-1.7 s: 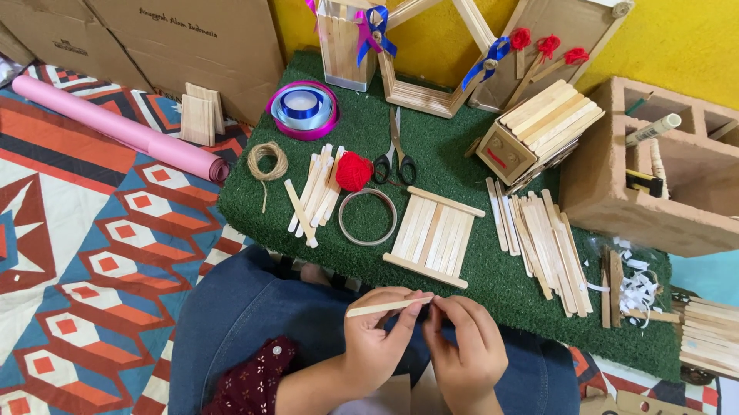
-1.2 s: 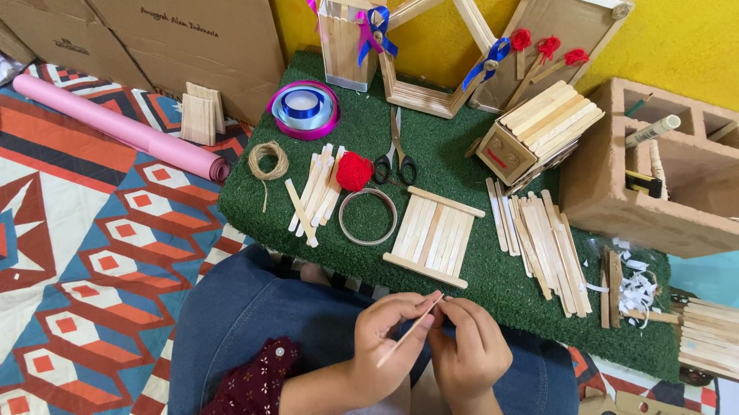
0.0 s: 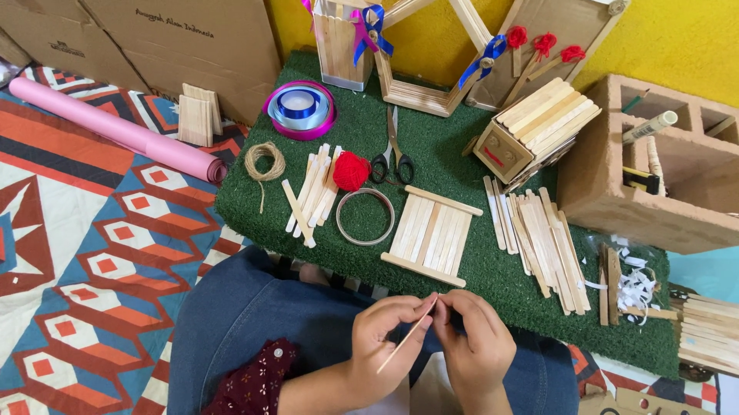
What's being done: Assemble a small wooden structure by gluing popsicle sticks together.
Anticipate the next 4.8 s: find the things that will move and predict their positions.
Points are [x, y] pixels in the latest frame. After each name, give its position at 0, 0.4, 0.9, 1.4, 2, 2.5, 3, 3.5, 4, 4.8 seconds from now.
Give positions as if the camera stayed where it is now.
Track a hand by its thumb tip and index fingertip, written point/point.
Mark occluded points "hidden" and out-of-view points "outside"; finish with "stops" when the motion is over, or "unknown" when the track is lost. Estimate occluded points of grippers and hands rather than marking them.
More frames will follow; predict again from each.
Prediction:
pale popsicle stick: [408, 334] [391, 311] [394, 315] [401, 323] [397, 320] [392, 304] [405, 327] [405, 329] [412, 332] [345, 261]
left hand: [429, 319]/[432, 316] [422, 308]/[425, 309] [423, 309]/[424, 316] [426, 313]/[422, 322] [423, 311]/[425, 317] [421, 302]/[430, 300] [431, 316]/[421, 318] [427, 317]/[428, 318] [429, 318]/[424, 315] [377, 271]/[381, 271]
right hand: [440, 302]/[442, 301] [441, 307]/[438, 300] [432, 308]/[435, 301] [437, 305]/[437, 304] [433, 309]/[437, 312] [448, 298]/[446, 298] [436, 305]/[442, 301] [446, 303]/[447, 306] [435, 302]/[443, 298] [654, 296]/[644, 293]

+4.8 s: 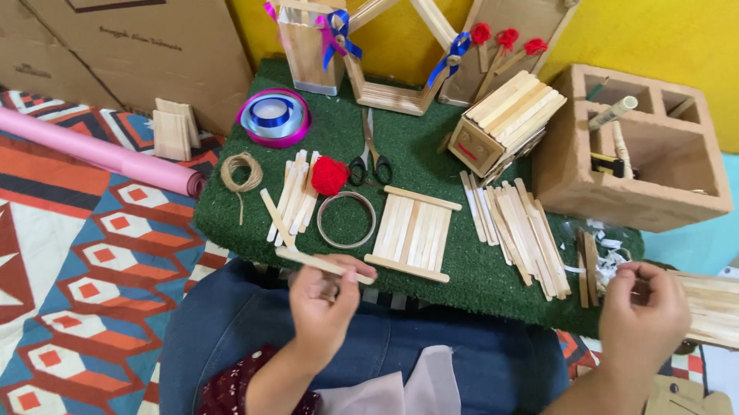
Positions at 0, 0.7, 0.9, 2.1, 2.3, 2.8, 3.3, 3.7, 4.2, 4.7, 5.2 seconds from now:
pale popsicle stick: [324, 265] [419, 255] [422, 239] [418, 218] [417, 218] [422, 220] stops
square popsicle stick panel: [412, 234] [412, 234] [412, 234] [412, 234] [412, 234] [412, 234] [412, 234] [412, 234] [412, 234] [412, 234] [411, 253]
left hand: [357, 273]/[361, 272] [393, 240]/[404, 234] [402, 224]/[409, 216] [386, 208]/[396, 200] [385, 209]/[395, 201] [386, 210]/[393, 207] [385, 209]/[393, 207] [381, 214]/[393, 206] [382, 212]/[391, 208] [379, 215]/[391, 206] [383, 209]/[393, 204]
right hand: [630, 276]/[620, 274] [514, 291]/[515, 270] [451, 268]/[452, 248] [449, 232]/[448, 222] [451, 232]/[449, 222] [455, 233]/[455, 218] [461, 234]/[458, 227] stops

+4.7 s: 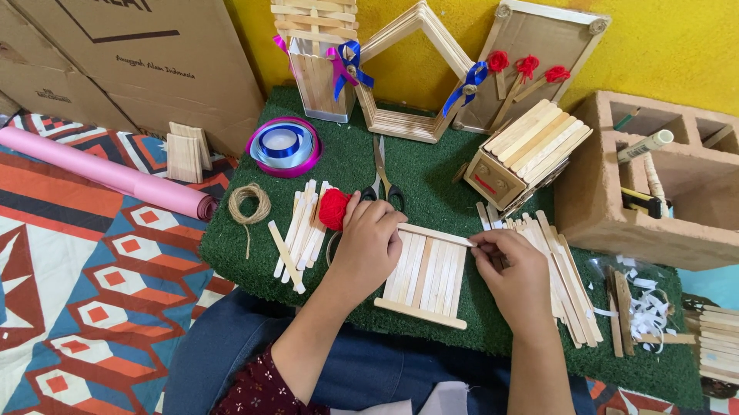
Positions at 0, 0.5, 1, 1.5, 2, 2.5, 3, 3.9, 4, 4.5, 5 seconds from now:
pale popsicle stick: [435, 234] [437, 233] [438, 235] [439, 234] [443, 237] [436, 241] [431, 248] [415, 280] stops
square popsicle stick panel: [426, 276] [429, 276] [430, 277] [433, 275] [433, 278] [451, 283] [460, 281] [449, 294] stops
tan popsicle stick: [285, 255] [285, 255] [285, 255] [285, 255] [285, 255] [285, 255] [285, 255] [280, 247] [276, 247] [415, 277] [455, 250]
left hand: [393, 230]/[404, 222] [396, 225]/[407, 220] [398, 226]/[405, 224] [394, 235]/[405, 233] [395, 229]/[409, 219] [420, 255]/[397, 248] [425, 282]/[421, 257] [285, 242]/[273, 253] [285, 242]/[277, 252] [416, 272]/[415, 271] [421, 254]/[428, 223]
right hand: [476, 252]/[472, 243] [477, 248]/[475, 241] [480, 247]/[476, 242] [480, 247]/[468, 244] [491, 254]/[485, 244] [458, 316]/[450, 303] [483, 307]/[479, 297] [511, 294]/[507, 289] [514, 293]/[508, 290] [436, 309]/[432, 287] [492, 265]/[490, 265]

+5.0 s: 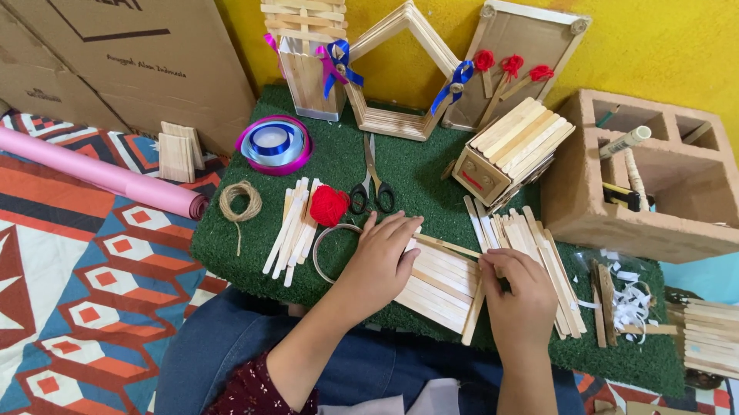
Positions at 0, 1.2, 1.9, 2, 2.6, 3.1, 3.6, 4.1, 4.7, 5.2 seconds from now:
tan popsicle stick: [449, 247] [453, 246] [452, 250] [452, 249] [451, 252] [451, 253] [473, 237] [428, 302] [431, 332] [423, 332]
left hand: [416, 251]/[423, 221] [415, 247]/[424, 231] [411, 242]/[422, 237] [412, 241]/[422, 236] [412, 240]/[420, 239] [411, 241]/[420, 239] [412, 239]/[422, 220] [425, 284]/[434, 272] [428, 339]/[433, 333] [422, 347]/[428, 343]
right hand: [486, 262]/[484, 262] [501, 269]/[490, 263] [496, 270]/[487, 266] [496, 270]/[487, 266] [493, 270]/[486, 269] [485, 268]/[484, 264] [516, 262]/[510, 260] [471, 301]/[467, 290] [446, 327]/[440, 321] [438, 321]/[433, 316]

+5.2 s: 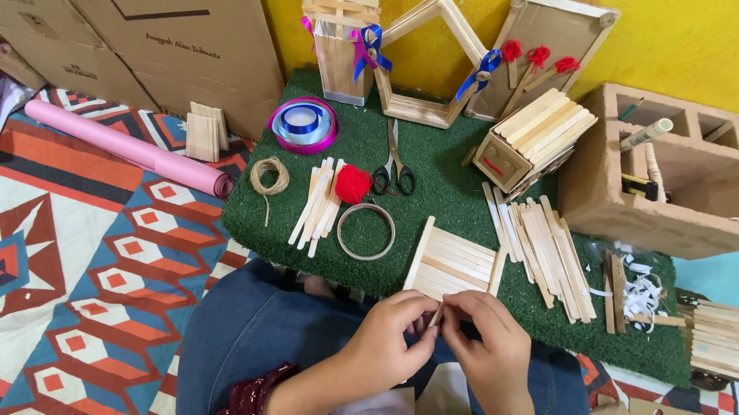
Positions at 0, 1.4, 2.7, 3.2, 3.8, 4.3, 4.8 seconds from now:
tan popsicle stick: [435, 317] [433, 316] [450, 312] [442, 317] [446, 310] [456, 323] [422, 329]
left hand: [433, 331]/[440, 328] [428, 323]/[432, 324] [442, 339]/[448, 311] [438, 328]/[448, 312] [440, 328]/[445, 310] [445, 342]/[452, 328] [433, 317]/[431, 310]
right hand: [450, 307]/[446, 301] [443, 311]/[446, 306] [452, 309]/[455, 318] [465, 312]/[459, 315] [450, 312]/[452, 309] [467, 319]/[462, 324] [657, 314]/[648, 300]

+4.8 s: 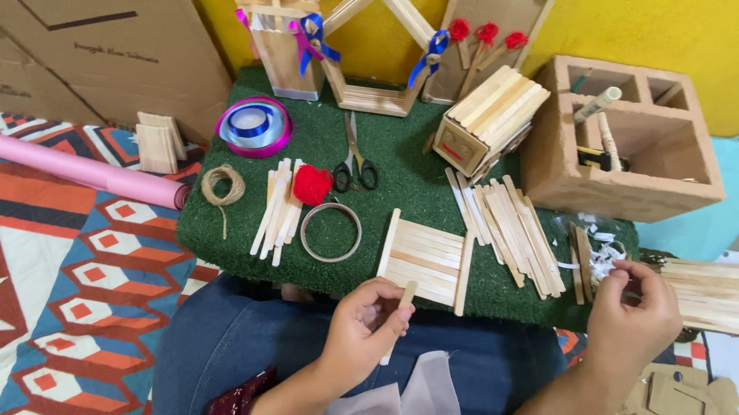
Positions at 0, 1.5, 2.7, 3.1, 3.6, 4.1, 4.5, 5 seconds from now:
tan popsicle stick: [398, 323] [364, 281] [366, 308] [368, 309] [361, 298] [378, 318] [373, 315] [361, 305]
left hand: [409, 310]/[406, 302] [400, 297]/[402, 293] [395, 296]/[394, 305] [397, 297]/[396, 307] [392, 291]/[395, 298] [400, 300]/[396, 309] [404, 301]/[394, 315] [395, 294]/[395, 307]
right hand: [625, 278]/[615, 265] [412, 303]/[409, 297] [407, 299]/[412, 294] [406, 299]/[413, 295] [421, 292]/[422, 286] [404, 300]/[414, 293] [419, 294]/[423, 297] [413, 295]/[412, 297]

